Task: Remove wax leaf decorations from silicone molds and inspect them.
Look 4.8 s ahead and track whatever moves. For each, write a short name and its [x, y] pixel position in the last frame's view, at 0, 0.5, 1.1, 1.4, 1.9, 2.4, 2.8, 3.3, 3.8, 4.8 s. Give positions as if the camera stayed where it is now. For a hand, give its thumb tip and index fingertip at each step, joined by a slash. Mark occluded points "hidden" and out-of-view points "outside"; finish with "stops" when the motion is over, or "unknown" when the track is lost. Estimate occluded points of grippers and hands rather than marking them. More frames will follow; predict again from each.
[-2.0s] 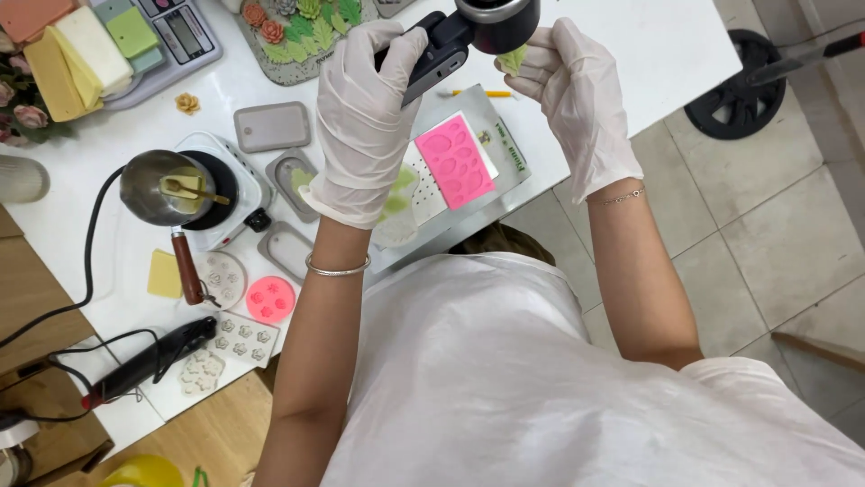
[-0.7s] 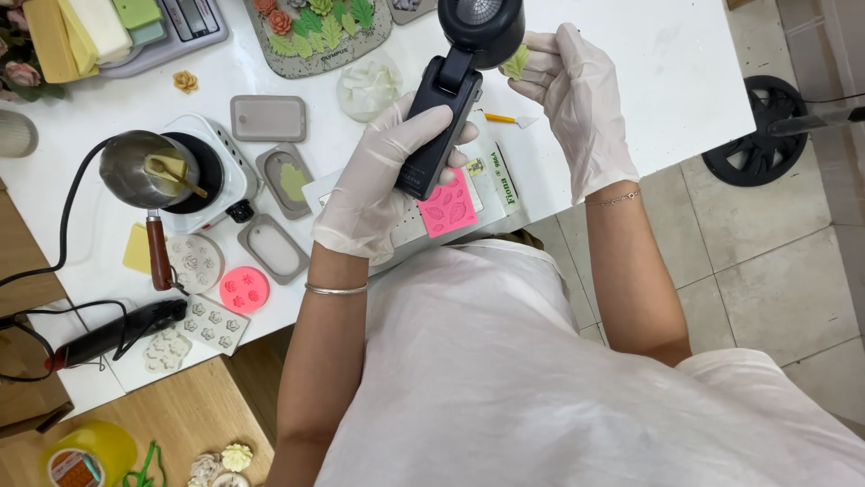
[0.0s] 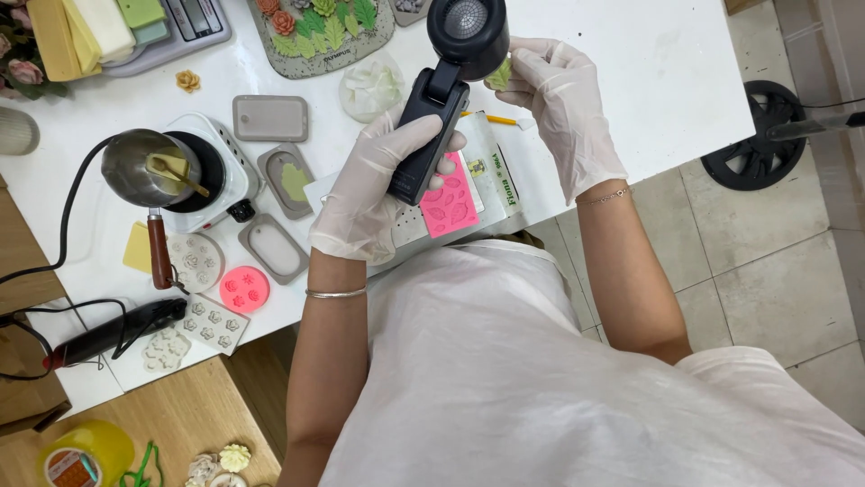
black handheld fan: [443, 84] [431, 79] [436, 84] [435, 84] [437, 86] [430, 85] [434, 87] [437, 90] [430, 87] [423, 82]
small green wax leaf: [500, 74] [498, 63] [506, 64] [510, 62] [506, 65] [496, 69] [492, 71] [490, 78] [484, 74] [479, 75]
left hand: [434, 114]/[453, 107] [419, 110]/[437, 106] [426, 113]/[442, 109] [426, 114]/[442, 111] [427, 116]/[446, 107] [419, 115]/[438, 110] [421, 118]/[437, 114] [425, 122]/[437, 115] [420, 122]/[431, 117] [418, 114]/[428, 114]
right hand: [523, 46]/[511, 47] [501, 78]/[507, 46] [498, 82]/[504, 47] [497, 78]/[508, 45] [491, 81]/[503, 37] [532, 36]/[498, 39] [530, 35]/[494, 42] [524, 38]/[498, 49] [526, 38]/[493, 44] [521, 40]/[489, 46]

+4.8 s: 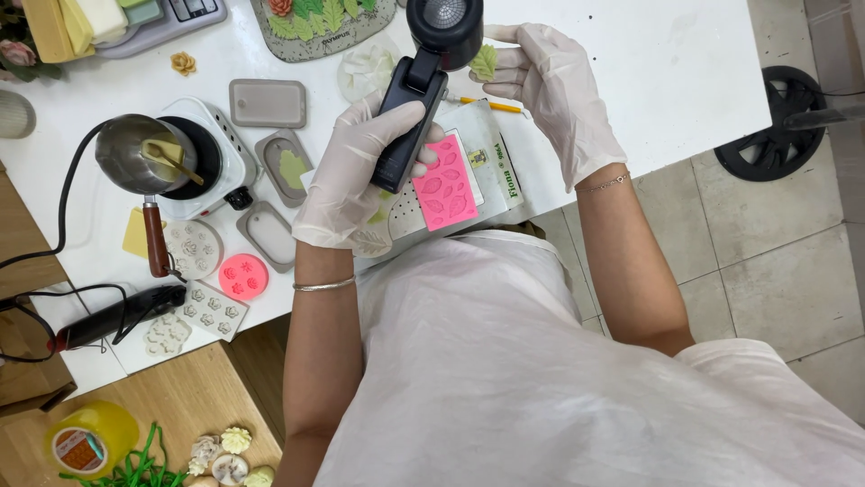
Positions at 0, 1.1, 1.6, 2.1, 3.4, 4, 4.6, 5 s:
black handheld fan: [423, 70] [423, 76] [424, 78] [418, 76] [411, 76] [400, 84] [426, 82] [414, 72]
left hand: [417, 104]/[428, 104] [412, 104]/[425, 109] [411, 105]/[424, 112] [407, 103]/[418, 109] [401, 103]/[414, 106] [388, 109]/[402, 113] [412, 105]/[423, 110] [399, 94]/[411, 100]
right hand: [526, 26]/[493, 32] [498, 45]/[495, 45] [513, 29]/[502, 41] [527, 22]/[483, 32] [516, 33]/[490, 32] [506, 25]/[483, 29] [520, 21]/[491, 31] [511, 24]/[484, 34]

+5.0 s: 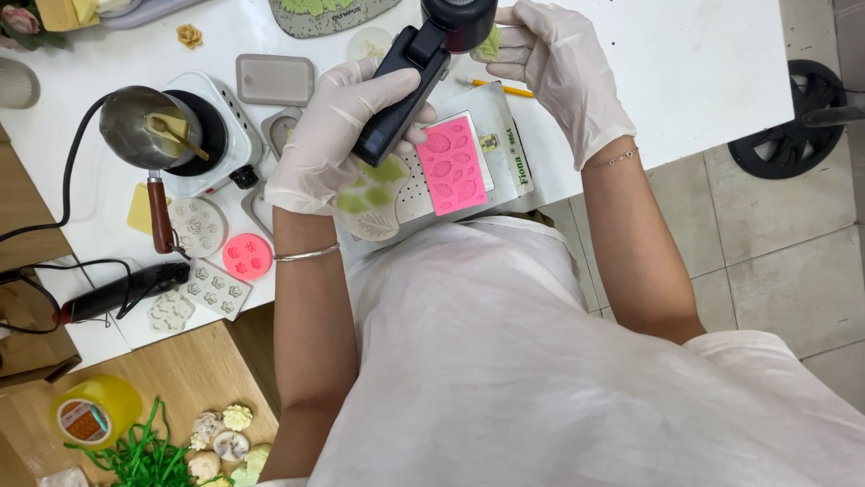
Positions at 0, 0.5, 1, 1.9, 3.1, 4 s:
small green wax leaf: [488, 43] [490, 48] [490, 39] [486, 48] [499, 44] [504, 29]
right hand: [527, 3]/[498, 13] [526, 0]/[500, 14] [533, 0]/[505, 8] outside/[498, 9] [517, 21]/[501, 18] [500, 41]/[517, 7]

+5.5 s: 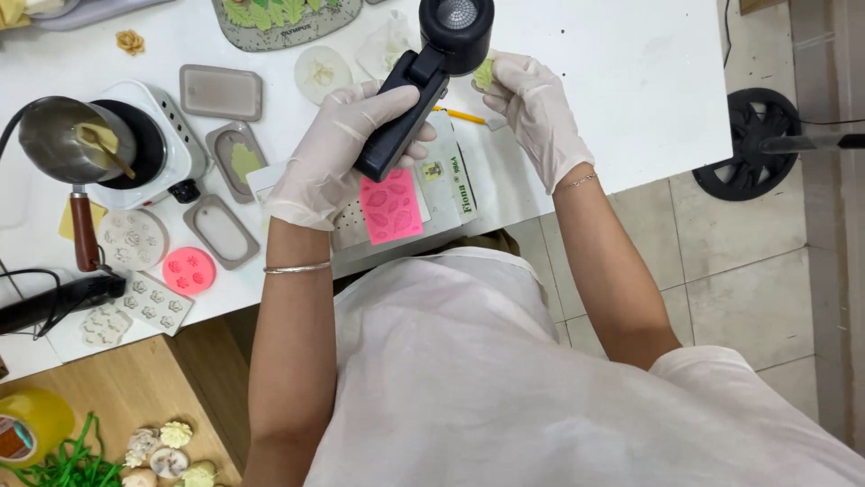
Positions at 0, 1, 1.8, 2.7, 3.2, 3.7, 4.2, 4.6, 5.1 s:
black handheld fan: [424, 70] [533, 89] [544, 78] [539, 65] [538, 70] [538, 75] [541, 70] [537, 70] [583, 112]
small green wax leaf: [484, 74] [492, 71] [497, 55] stops
left hand: [408, 87]/[420, 100] [530, 114]/[524, 111] [552, 103]/[539, 99] [433, 218]/[430, 200] [261, 220]/[246, 194] [233, 214]/[223, 195] [240, 216]/[225, 196] [257, 211]/[241, 196] [265, 194]/[239, 170]
right hand: [503, 60]/[490, 57] [526, 55]/[519, 59] [579, 44]/[567, 53] [525, 77]/[542, 37] [525, 73]/[551, 44] [526, 78]/[553, 51] [527, 71]/[553, 47] [523, 73]/[548, 50] [575, 106]/[594, 95]

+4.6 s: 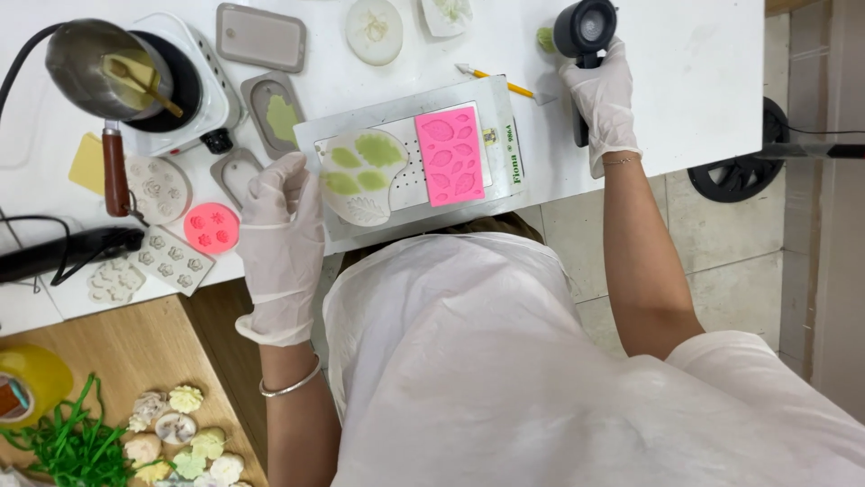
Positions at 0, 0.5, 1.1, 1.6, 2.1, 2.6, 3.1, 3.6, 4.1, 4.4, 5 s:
black handheld fan: [585, 57] [620, 104] [607, 104] [614, 107] [609, 97] [522, 122] stops
white silicone leaf mold with green wax: [361, 173] [361, 173] [349, 172] [356, 169] [354, 165] [352, 172] [356, 176] [368, 146] [370, 113] [357, 92] [372, 89]
left hand: [316, 178]/[298, 160] [326, 160]/[299, 132] [336, 137]/[332, 120] [347, 133]/[341, 129] [342, 127]/[337, 122] [341, 131]/[339, 132] [350, 134]/[351, 130] [248, 78]/[361, 110] [326, 138]/[342, 66] [329, 140]/[327, 72] [276, 106]/[321, 81]
right hand: [564, 60]/[589, 39] [610, 97]/[628, 88] [600, 100]/[631, 90] [624, 100]/[635, 100] [616, 87]/[631, 88] [476, 62]/[483, 47] [372, 133]/[380, 141] [419, 89]/[410, 100] [448, 83]/[447, 110] [427, 91]/[395, 80] [426, 101]/[421, 93]

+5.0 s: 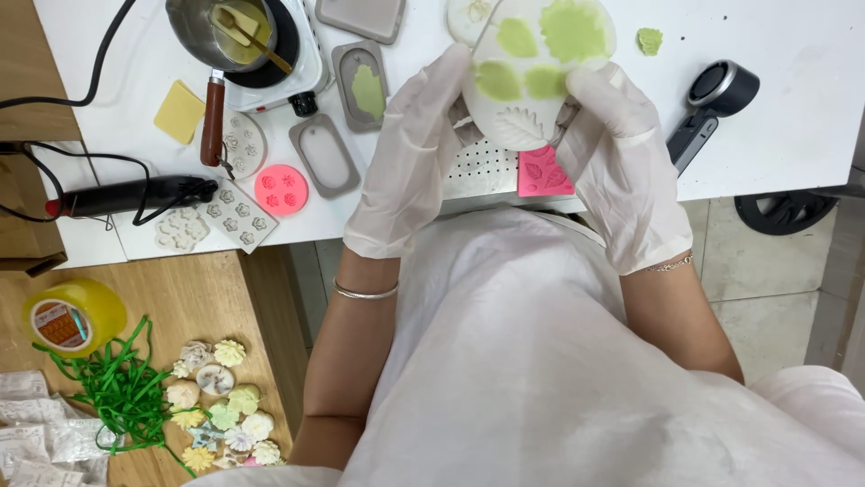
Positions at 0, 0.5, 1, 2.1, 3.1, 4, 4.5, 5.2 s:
white silicone leaf mold with green wax: [537, 65] [535, 71] [534, 81] [535, 94] [526, 117] [533, 119] [532, 123] [533, 139]
left hand: [445, 68]/[481, 51] [480, 80]/[499, 78] [484, 85]/[506, 78] [502, 101]/[506, 45] [501, 66]/[519, 70] [507, 68]/[525, 74] [502, 68]/[519, 80] [533, 72]/[544, 92]
right hand: [581, 86]/[574, 77] [549, 103]/[564, 41] [559, 107]/[563, 56] [572, 98]/[548, 76] [586, 104]/[588, 99] [593, 110]/[594, 104] [590, 112]/[592, 109] [582, 129]/[587, 124]

